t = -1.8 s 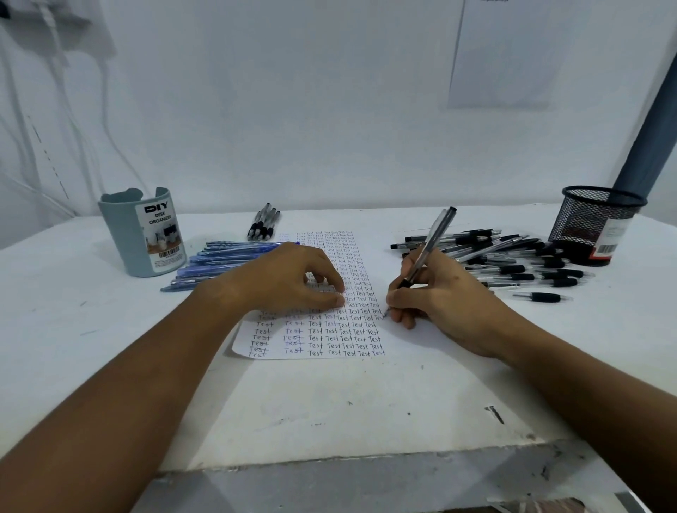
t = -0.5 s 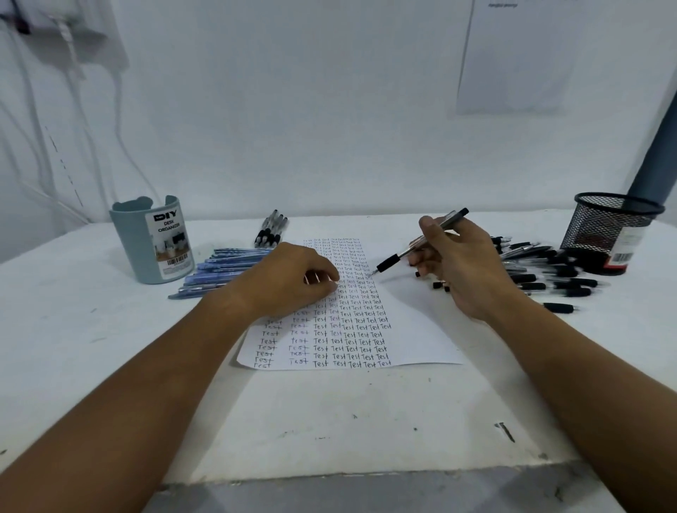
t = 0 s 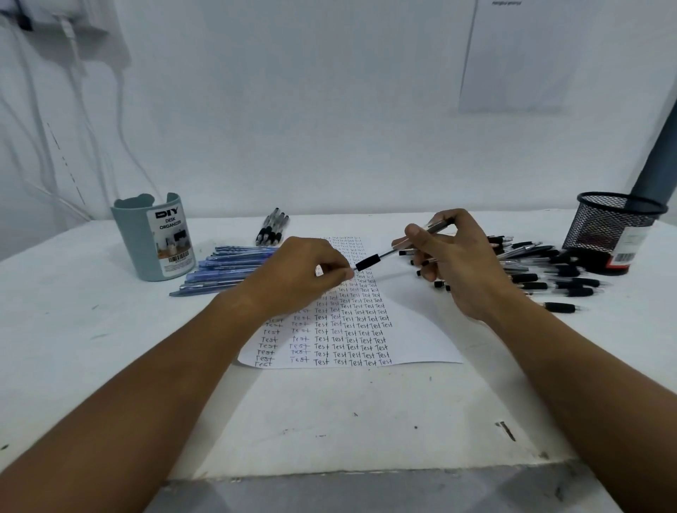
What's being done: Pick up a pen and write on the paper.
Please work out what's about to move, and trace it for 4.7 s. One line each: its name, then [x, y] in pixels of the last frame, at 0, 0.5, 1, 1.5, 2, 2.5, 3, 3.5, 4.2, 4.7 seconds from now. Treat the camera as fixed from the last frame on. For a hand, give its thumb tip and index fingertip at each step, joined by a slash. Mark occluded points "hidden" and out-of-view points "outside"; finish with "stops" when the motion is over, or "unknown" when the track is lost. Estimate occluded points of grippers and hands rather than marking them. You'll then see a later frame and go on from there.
clear pen with black grip: [403, 245] [271, 202] [264, 219] [267, 223] hidden hidden hidden hidden hidden hidden
clear pen with black grip: hidden hidden [427, 265] [404, 268] [398, 236] [434, 234] [428, 247] [431, 270] stops
left hand: [354, 269]/[353, 269] [253, 217]/[251, 230] [234, 232]/[236, 236] [239, 235]/[234, 236] [294, 228]/[292, 227] [336, 282]/[340, 267] [347, 302]/[347, 295] [355, 310]/[365, 298] stops
right hand: [409, 222]/[435, 226] [435, 261]/[418, 249] [412, 258]/[392, 252] [388, 261]/[377, 254] [386, 237]/[372, 209] [417, 223]/[411, 197] [420, 231]/[428, 242] [395, 311]/[411, 286] stops

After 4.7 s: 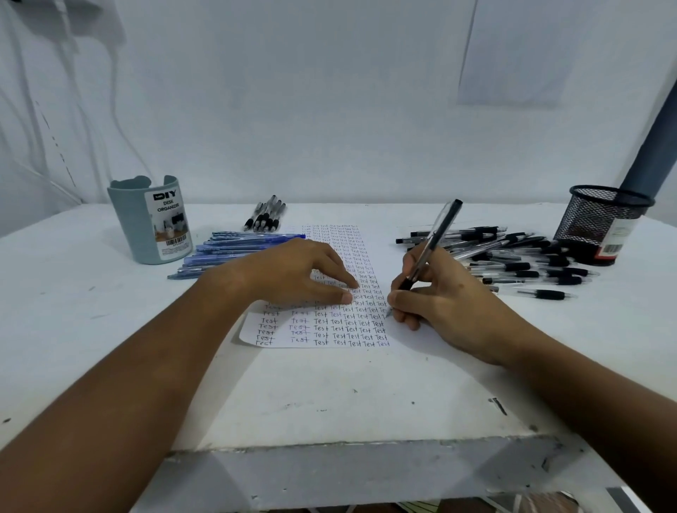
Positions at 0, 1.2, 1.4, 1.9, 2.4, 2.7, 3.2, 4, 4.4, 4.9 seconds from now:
clear pen with black grip: [424, 258] [429, 259] [434, 248] [419, 234] [425, 234] [415, 240] [403, 238] [258, 187] [255, 202] [256, 210]
clear pen with black grip: hidden hidden hidden hidden hidden hidden hidden [419, 257] [383, 248] [378, 241]
left hand: [355, 297]/[362, 286] [355, 296]/[362, 284] [347, 283]/[351, 276] [338, 270]/[345, 266] [338, 269]/[346, 263] [355, 265]/[353, 254] [357, 255]/[355, 259] [246, 205]/[241, 219] [240, 214]/[239, 220] [239, 221]/[237, 224]
right hand: [392, 296]/[407, 275] [394, 294]/[411, 274] [399, 282]/[413, 259] [409, 229]/[429, 220] [442, 214]/[457, 210] [427, 218]/[445, 213] [433, 206]/[447, 204] [401, 259]/[392, 250] [367, 246]/[355, 233] [364, 237]/[350, 223]

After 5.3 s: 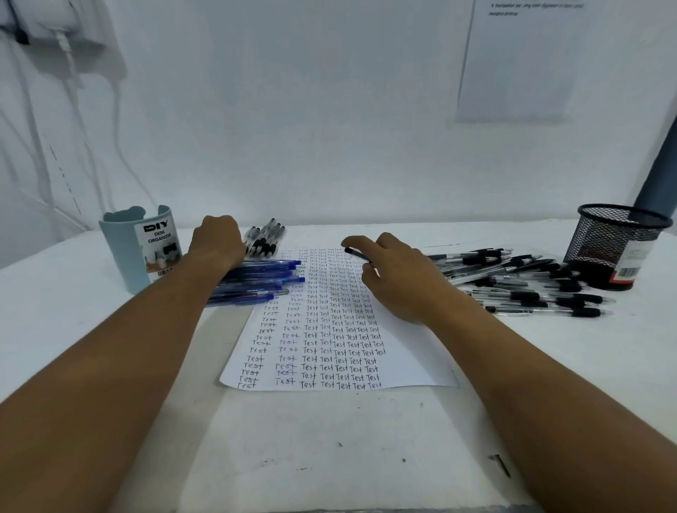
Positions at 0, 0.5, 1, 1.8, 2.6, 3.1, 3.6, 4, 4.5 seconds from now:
clear pen with black grip: [379, 262] [405, 248] [419, 246] [424, 299] [425, 300] [426, 298] [427, 298] [429, 297] [429, 266]
left hand: [230, 245]/[227, 250] [302, 257]/[307, 248] [326, 290]/[333, 281] [351, 328]/[363, 314] [351, 327]/[362, 314] [351, 329]/[362, 314] [349, 327]/[362, 313] [350, 327]/[363, 312] [329, 292]/[342, 286]
right hand: [365, 260]/[342, 235] [391, 248]/[376, 222] [411, 229]/[428, 229] [390, 343]/[408, 314] [389, 339]/[407, 313] [389, 342]/[407, 316] [392, 342]/[410, 315] [393, 339]/[411, 314] [395, 273]/[407, 275]

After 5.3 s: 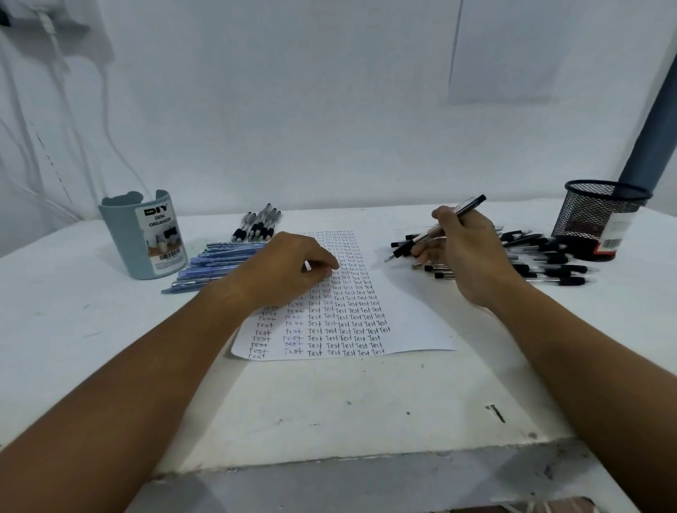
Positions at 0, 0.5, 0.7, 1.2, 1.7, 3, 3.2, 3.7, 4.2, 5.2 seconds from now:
clear pen with black grip: [435, 228] [408, 235] [400, 235] [247, 219] [248, 220] hidden hidden hidden hidden hidden
clear pen with black grip: hidden hidden hidden hidden [438, 268] [431, 238] [427, 244] [425, 273] stops
left hand: [329, 269]/[341, 261] [361, 269]/[357, 263] [352, 258]/[348, 260] [233, 230]/[225, 242] [232, 229]/[223, 236] [325, 259]/[328, 251] [338, 275]/[341, 267] [356, 302]/[364, 287] stops
right hand: [441, 209]/[435, 219] [414, 215]/[446, 211] [409, 211]/[433, 210] [443, 272]/[426, 270] [397, 269]/[381, 260] [417, 220]/[409, 189] [419, 213]/[411, 219] [393, 301]/[404, 286] [394, 317]/[406, 295] [392, 315]/[406, 296]

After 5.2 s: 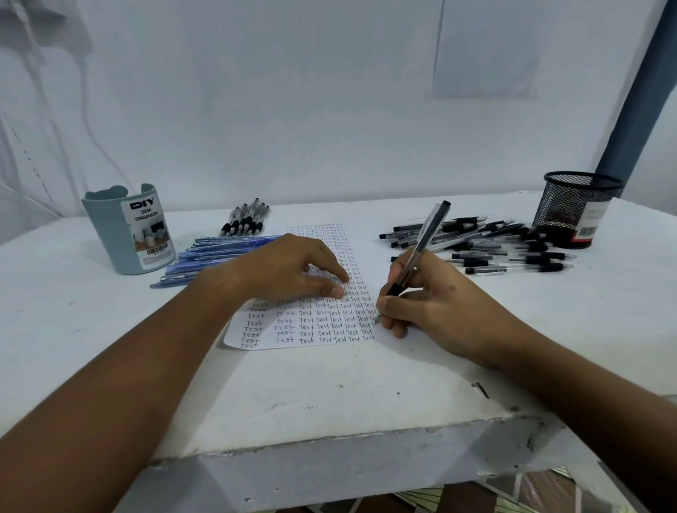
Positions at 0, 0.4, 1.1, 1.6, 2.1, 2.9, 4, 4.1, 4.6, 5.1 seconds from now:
clear pen with black grip: [413, 261] [415, 261] [416, 261] [410, 215] [414, 223] [395, 226] [232, 217] [233, 217] [235, 214] hidden
clear pen with black grip: hidden hidden hidden hidden [425, 260] [425, 260] [407, 262] [408, 261] [394, 248] [433, 247]
left hand: [348, 291]/[357, 279] [349, 292]/[357, 280] [347, 290]/[355, 279] [320, 261]/[328, 254] [329, 269]/[333, 263] [346, 257]/[346, 258] [221, 220]/[214, 231] [225, 221]/[215, 230] [230, 217]/[225, 226] [340, 256]/[346, 250]
right hand: [381, 303]/[394, 284] [382, 303]/[396, 283] [385, 301]/[397, 283] [396, 213]/[395, 224] [421, 200]/[426, 203] [400, 211]/[415, 211] [398, 258]/[383, 251] [398, 259]/[384, 252] [384, 248]/[373, 239] [423, 209]/[404, 193]

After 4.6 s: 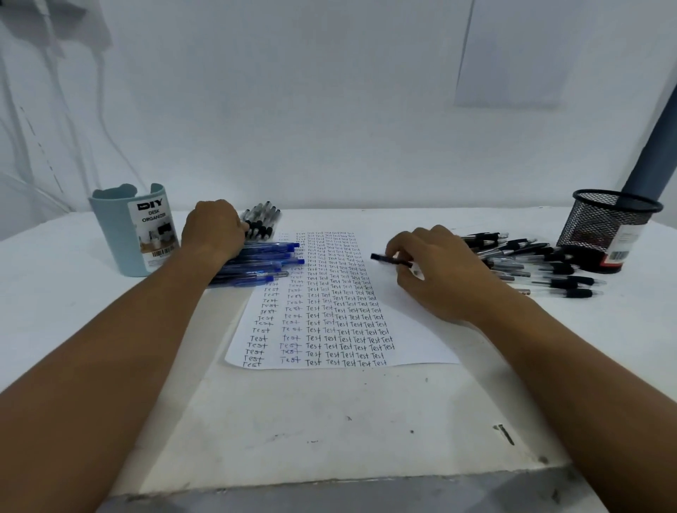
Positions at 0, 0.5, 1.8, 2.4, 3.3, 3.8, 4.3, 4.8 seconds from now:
clear pen with black grip: [410, 264] [454, 267] [437, 291] [436, 290] [443, 289] [443, 290] [437, 251] [414, 242]
left hand: [240, 221]/[234, 229] [353, 269]/[359, 262] [358, 314]/[369, 292] [359, 316]/[368, 293] [359, 316]/[368, 293] [358, 315]/[367, 292] [336, 278]/[342, 270] [338, 275]/[341, 264]
right hand: [399, 263]/[388, 252] [444, 224]/[425, 206] [398, 332]/[417, 303] [394, 332]/[415, 307] [403, 334]/[423, 301] [404, 332]/[423, 302] [419, 236]/[418, 258] [431, 211]/[423, 228]

